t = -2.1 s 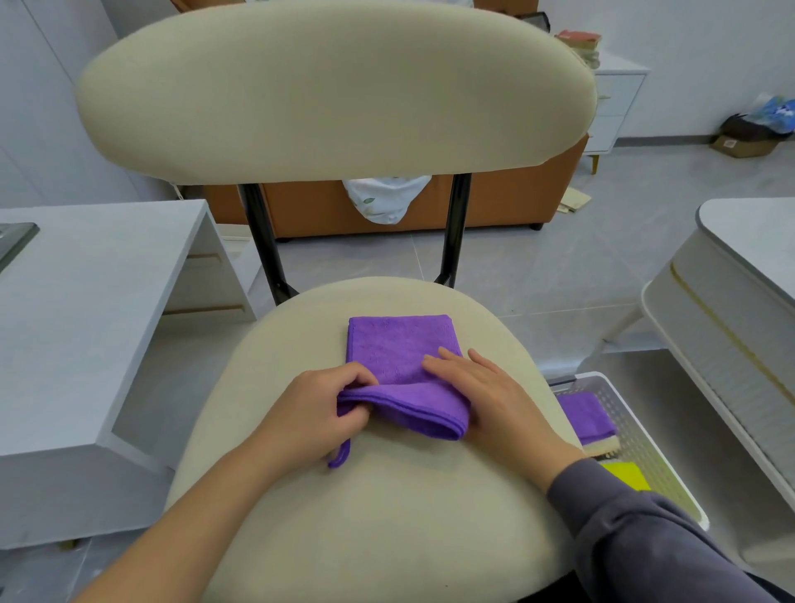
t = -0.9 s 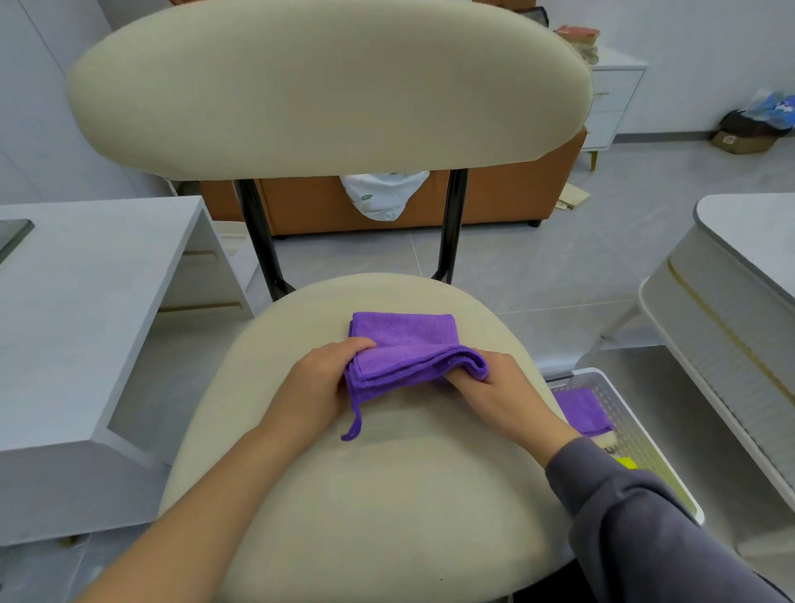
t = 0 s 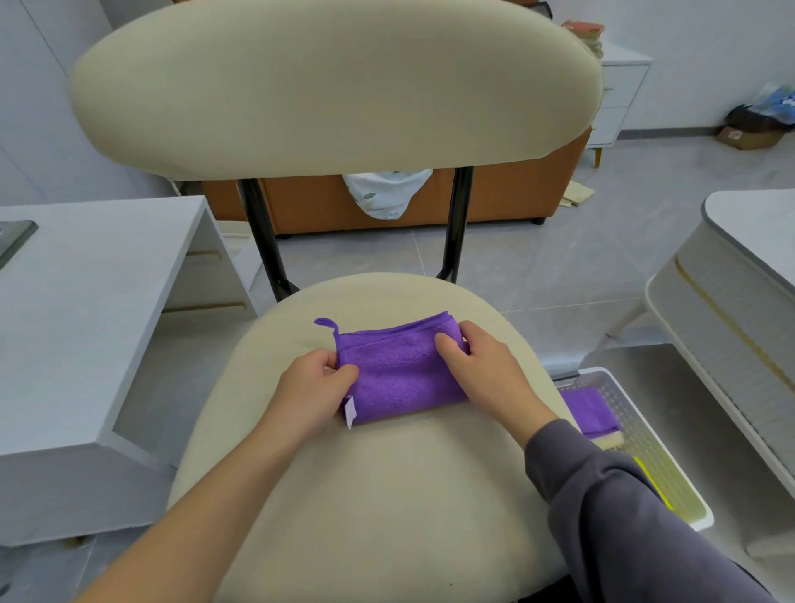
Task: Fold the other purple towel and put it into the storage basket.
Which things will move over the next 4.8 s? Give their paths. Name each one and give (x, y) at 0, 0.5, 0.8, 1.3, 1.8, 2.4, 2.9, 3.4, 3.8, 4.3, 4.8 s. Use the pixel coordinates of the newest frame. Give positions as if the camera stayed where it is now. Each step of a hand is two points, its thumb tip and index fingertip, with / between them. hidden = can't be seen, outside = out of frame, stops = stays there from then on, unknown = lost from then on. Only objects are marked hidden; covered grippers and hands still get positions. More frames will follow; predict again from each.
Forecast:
purple towel with loop and white tag: (401, 370) (396, 371) (410, 356) (411, 394) (413, 396) (413, 385) (411, 382) (413, 374) (417, 387) (407, 371) (408, 369)
left hand: (350, 369)/(353, 378) (349, 353)/(351, 348) (350, 328)/(361, 306) (339, 323)/(323, 300) (392, 385)/(364, 341) (384, 424)/(382, 425) (308, 431)/(340, 385) (364, 425)/(388, 382) (376, 432)/(391, 398) (354, 371)/(365, 376) (350, 338)/(344, 356)
right hand: (442, 333)/(461, 357) (442, 323)/(456, 353) (460, 307)/(459, 331) (471, 313)/(483, 286) (448, 376)/(445, 334) (493, 444)/(451, 375) (444, 420)/(424, 384) (446, 402)/(430, 390) (467, 418)/(438, 383) (463, 383)/(456, 385) (455, 332)/(464, 367)

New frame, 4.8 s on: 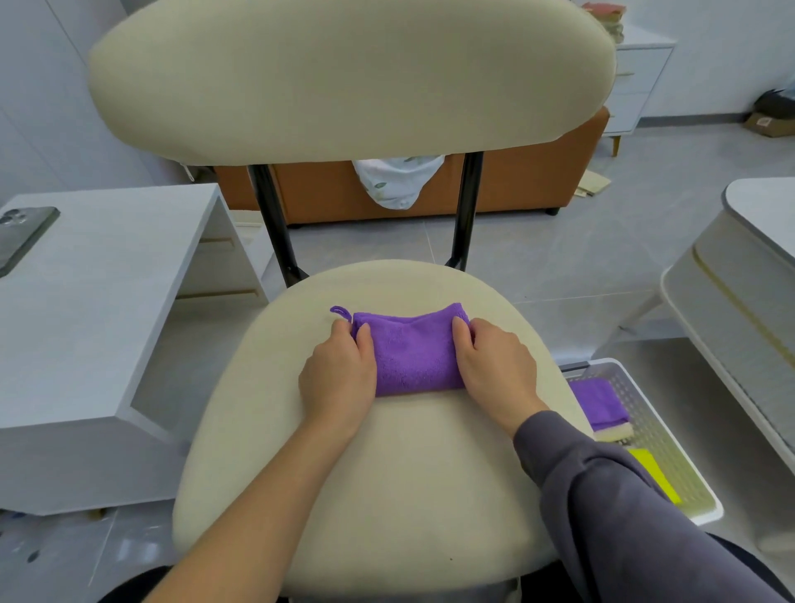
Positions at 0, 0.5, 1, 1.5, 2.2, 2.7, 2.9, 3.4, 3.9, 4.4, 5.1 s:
purple towel with loop and white tag: (414, 353) (414, 361) (419, 366) (400, 374) (384, 350) (383, 352) (385, 338) (394, 342) (397, 342) (398, 355) (664, 339)
left hand: (357, 322)/(352, 340) (353, 342)/(365, 337) (438, 339)/(415, 308) (411, 354)/(409, 306) (379, 316)/(378, 298) (393, 318)/(386, 299) (389, 309)/(389, 299) (390, 304)/(387, 299) (390, 302)/(391, 301) (362, 284)/(359, 296) (624, 346)/(622, 332)
right hand: (461, 317)/(469, 352) (453, 322)/(460, 323) (450, 348)/(458, 307) (429, 372)/(429, 311) (427, 321)/(409, 303) (423, 339)/(410, 321) (421, 335)/(421, 324) (423, 318)/(441, 314) (408, 322)/(401, 279) (417, 339)/(416, 322) (697, 291)/(694, 315)

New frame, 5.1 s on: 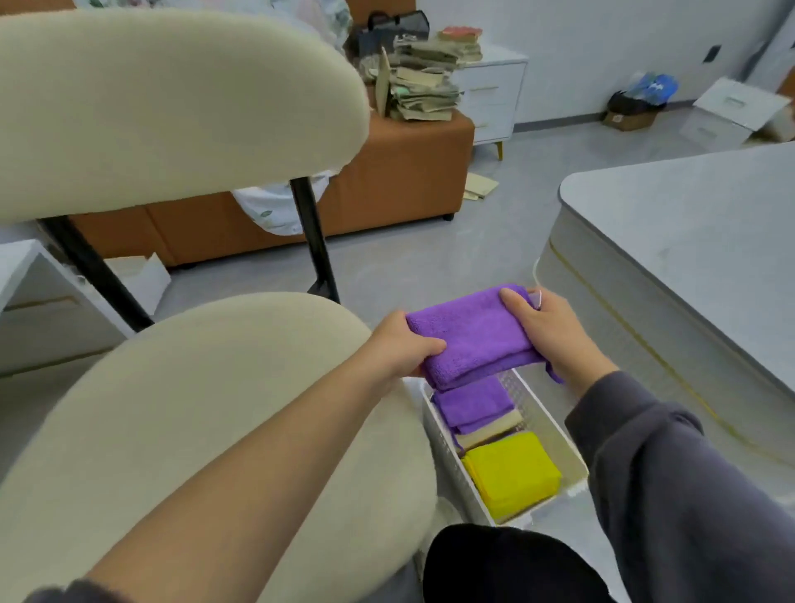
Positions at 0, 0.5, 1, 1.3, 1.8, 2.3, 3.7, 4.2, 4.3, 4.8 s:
purple towel with loop and white tag: (478, 336) (506, 393) (509, 440) (478, 396) (469, 389) (470, 399) stops
right hand: (500, 286)/(505, 308) (530, 382)/(536, 385) (531, 421)/(529, 414) (509, 386)/(505, 371) (498, 418)/(497, 408) (501, 383)/(490, 351) (313, 300)/(329, 288) (449, 226)/(447, 217) (461, 218)/(457, 211) (525, 294)/(519, 292)

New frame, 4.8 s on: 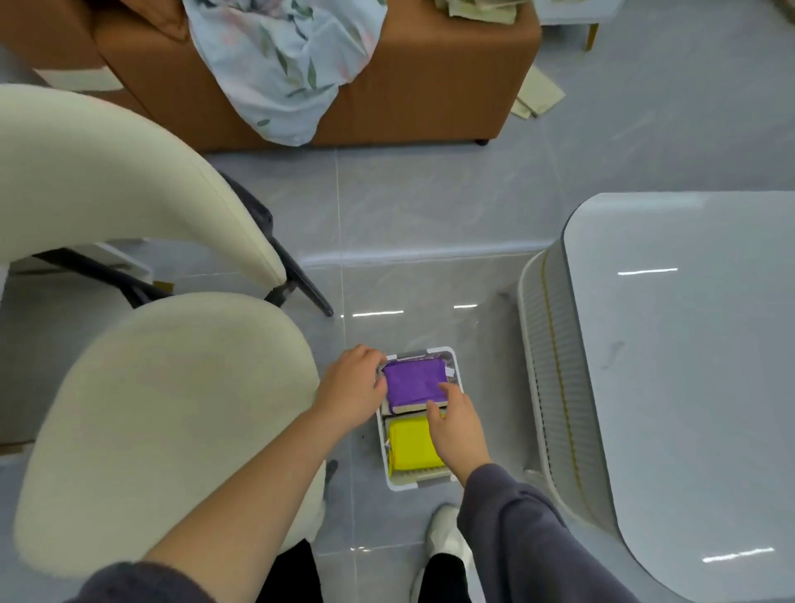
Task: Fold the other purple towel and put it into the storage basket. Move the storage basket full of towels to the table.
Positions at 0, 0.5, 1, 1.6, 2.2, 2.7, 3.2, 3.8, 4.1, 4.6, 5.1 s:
purple towel with loop and white tag: (415, 380) (415, 380) (416, 383) (435, 339) (438, 245) (482, 295) (552, 338) outside outside outside outside
white plastic storage basket: (419, 416) (423, 420) (420, 419) (448, 394) (483, 293) (550, 324) (627, 363) outside outside outside outside
left hand: (385, 371)/(387, 355) (394, 422)/(383, 419) (384, 423)/(381, 420) (394, 417)/(393, 410) (479, 391)/(472, 376) (401, 284)/(399, 312) (488, 260)/(493, 307) outside outside outside outside
right hand: (430, 402)/(436, 384) (457, 424)/(459, 411) (465, 412)/(463, 407) (526, 374)/(516, 371) (652, 365)/(653, 362) outside outside outside outside outside outside

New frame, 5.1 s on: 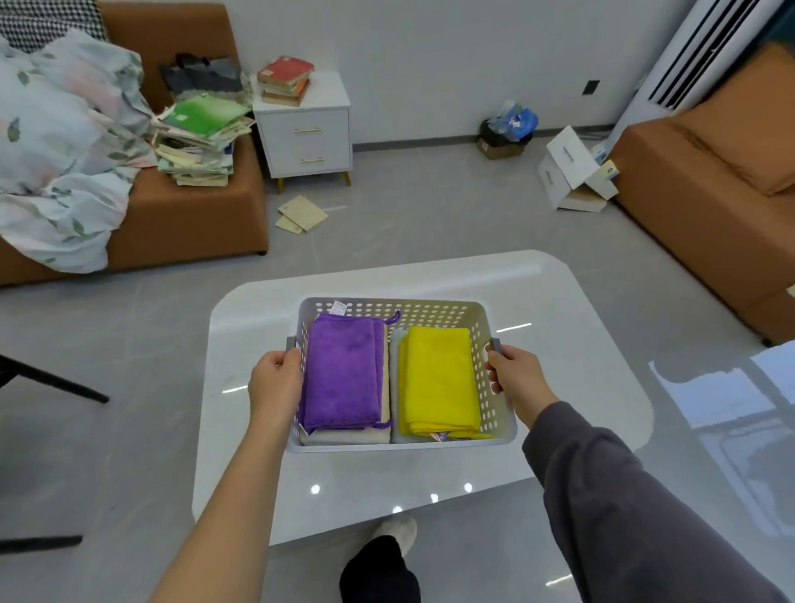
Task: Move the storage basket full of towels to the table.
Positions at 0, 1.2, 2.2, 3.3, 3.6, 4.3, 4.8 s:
purple towel with loop and white tag: (344, 372) (571, 325) (558, 331) (591, 291) (589, 267) (581, 252) (583, 251)
white plastic storage basket: (397, 374) (597, 332) (578, 342) (595, 323) (594, 294) (586, 276) (591, 274)
left hand: (292, 352)/(303, 362) (539, 317)/(543, 321) (531, 343)/(511, 341) (584, 352)/(571, 346) (581, 324)/(568, 318) (563, 301)/(557, 300) (576, 309)/(563, 286)
right hand: (491, 354)/(481, 360) (654, 335)/(652, 335) (637, 341)/(632, 338) (653, 355)/(646, 352) (647, 323)/(640, 321) (638, 303)/(625, 299) (634, 309)/(633, 300)

